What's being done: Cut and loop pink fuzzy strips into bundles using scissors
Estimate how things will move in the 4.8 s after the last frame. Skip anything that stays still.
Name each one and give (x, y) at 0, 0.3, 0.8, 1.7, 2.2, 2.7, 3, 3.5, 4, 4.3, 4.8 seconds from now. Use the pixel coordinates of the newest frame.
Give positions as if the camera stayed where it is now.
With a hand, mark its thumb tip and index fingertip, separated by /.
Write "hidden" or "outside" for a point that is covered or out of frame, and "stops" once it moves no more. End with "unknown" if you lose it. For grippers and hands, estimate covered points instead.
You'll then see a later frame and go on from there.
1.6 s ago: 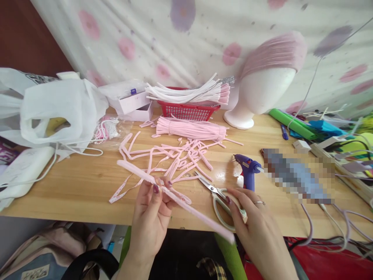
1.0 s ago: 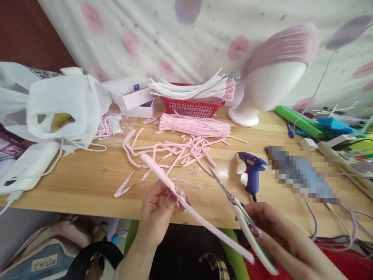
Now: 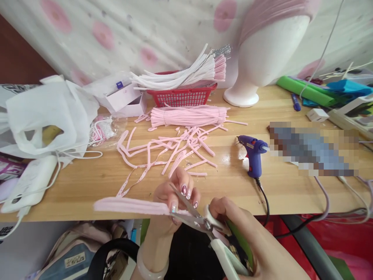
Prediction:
white-handled scissors: (214, 235) (212, 234) (206, 229) (208, 220) (231, 186) (226, 187) stops
looped pink fuzzy strip bundle: (160, 208) (154, 214) (151, 199) (158, 188) (168, 183) (181, 182) (180, 203) (178, 186) (196, 179) (205, 187) (214, 195)
bent pink fuzzy strip piece: hidden hidden hidden hidden hidden hidden (159, 189) (131, 177) (147, 147) hidden hidden
left hand: (170, 211)/(170, 217) (169, 208)/(168, 210) (170, 193)/(170, 203) (178, 184)/(173, 197) (166, 181)/(162, 178) (179, 178)/(174, 167) (179, 204)/(182, 217) (145, 176)/(147, 177) (151, 153)/(155, 146) (165, 155)/(170, 163) (205, 181)/(201, 195)
right hand: (210, 273)/(214, 230) (202, 268)/(211, 231) (205, 246)/(212, 235) (203, 229)/(215, 235) (231, 190)/(231, 185) (203, 200)/(196, 194) (205, 196)/(190, 191) (199, 182)/(199, 178) (211, 180)/(207, 188) (223, 186)/(217, 191) (238, 183)/(231, 181)

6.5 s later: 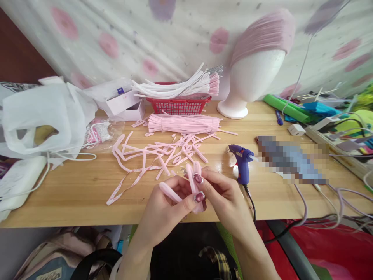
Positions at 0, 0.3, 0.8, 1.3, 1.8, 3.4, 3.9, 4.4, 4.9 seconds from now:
white-handled scissors: (215, 188) (215, 188) (215, 188) (215, 188) (215, 188) hidden (202, 212) (198, 213) (196, 212)
looped pink fuzzy strip bundle: (191, 193) (189, 184) (182, 182) (192, 202) (183, 191) (172, 168) (175, 167) stops
left hand: (206, 196)/(197, 199) (188, 177)/(187, 183) (186, 177)/(183, 183) unknown
right hand: (192, 176)/(191, 192) (205, 164)/(197, 169) (193, 183)/(191, 190) (196, 190)/(205, 207) (194, 179)/(197, 197) unknown

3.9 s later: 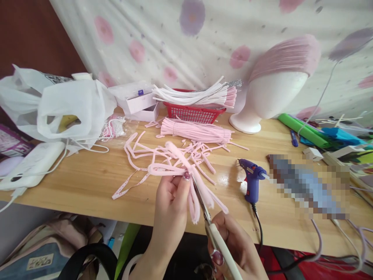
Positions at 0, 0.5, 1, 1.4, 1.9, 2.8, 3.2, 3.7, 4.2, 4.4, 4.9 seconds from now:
looped pink fuzzy strip bundle: (188, 173) (188, 173) (189, 171) (190, 173) (186, 174) (188, 178) (188, 179) (189, 179) (191, 179) (191, 179) (198, 173)
left hand: (194, 173)/(190, 172) (191, 170)/(190, 171) (190, 170)/(190, 175) (190, 170)/(192, 173) (190, 170)/(189, 179) (190, 173)/(192, 179) (193, 174)/(193, 180) (196, 174)/(194, 177) (192, 173)/(190, 179) (193, 174)/(190, 178) (203, 196)/(190, 182)
right hand: (206, 247)/(209, 243) (196, 247)/(209, 244) (203, 234)/(211, 238) (199, 233)/(212, 239) (197, 232)/(210, 239) (187, 237)/(209, 243) (187, 233)/(210, 244) (187, 235)/(206, 242) (188, 233)/(212, 241) (189, 233)/(211, 240) (195, 227)/(213, 236)

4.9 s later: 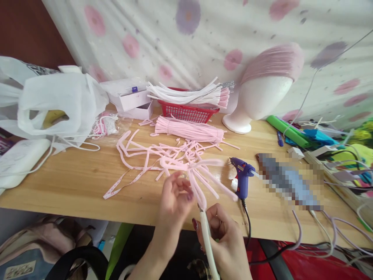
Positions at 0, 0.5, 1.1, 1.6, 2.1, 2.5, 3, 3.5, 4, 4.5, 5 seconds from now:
white-handled scissors: (204, 220) (199, 199) (198, 205) (206, 203) (204, 208) (205, 211) (204, 212) (211, 200) (202, 195) stops
looped pink fuzzy strip bundle: (192, 171) (192, 150) (186, 163) (186, 156) (188, 163) (186, 163) (186, 165) (175, 158) (201, 191) (208, 193) (213, 177)
left hand: (196, 192)/(185, 179) (223, 219)/(218, 200) (188, 161)/(186, 171) (191, 160)/(186, 169) (192, 166)/(188, 172) (189, 163)/(187, 173) (189, 166)/(186, 171) (181, 162)/(177, 165) (209, 190)/(201, 200) (211, 198)/(207, 210) (200, 188)/(193, 180)
right hand: (189, 223)/(206, 231) (188, 204)/(198, 210) (190, 205)/(204, 216) (198, 214)/(204, 215) (189, 214)/(204, 219) (188, 224)/(205, 225) (188, 223)/(207, 229) (208, 202)/(212, 204) (205, 186)/(210, 204) (219, 174)/(220, 206) (217, 168)/(217, 200)

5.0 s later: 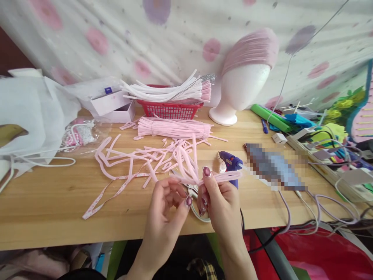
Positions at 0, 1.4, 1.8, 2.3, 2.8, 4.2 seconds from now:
looped pink fuzzy strip bundle: (198, 179) (183, 168) (184, 177) (177, 190) (171, 192) (170, 206)
left hand: (186, 192)/(179, 183) (183, 157)/(183, 168) (176, 186)/(176, 196) (168, 181)/(170, 175) unknown
right hand: (201, 169)/(205, 202) (192, 160)/(187, 190) (193, 174)/(182, 193) (183, 183)/(182, 206) (187, 187)/(179, 220) (200, 206)/(219, 233)

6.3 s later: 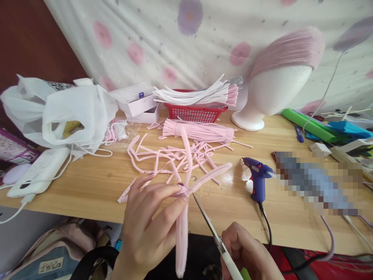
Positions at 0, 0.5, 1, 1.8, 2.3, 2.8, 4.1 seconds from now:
white-handled scissors: hidden hidden hidden (212, 234) (209, 203) (205, 205) (217, 214)
looped pink fuzzy strip bundle: (185, 191) (189, 194) (189, 193) (190, 183) (196, 154) (189, 160) (210, 188)
left hand: (174, 202)/(187, 204) (176, 205)/(189, 206) (180, 201)/(191, 206) (181, 198)/(179, 184) (232, 232)/(221, 210) (198, 176)/(180, 160) (212, 188)/(203, 187)

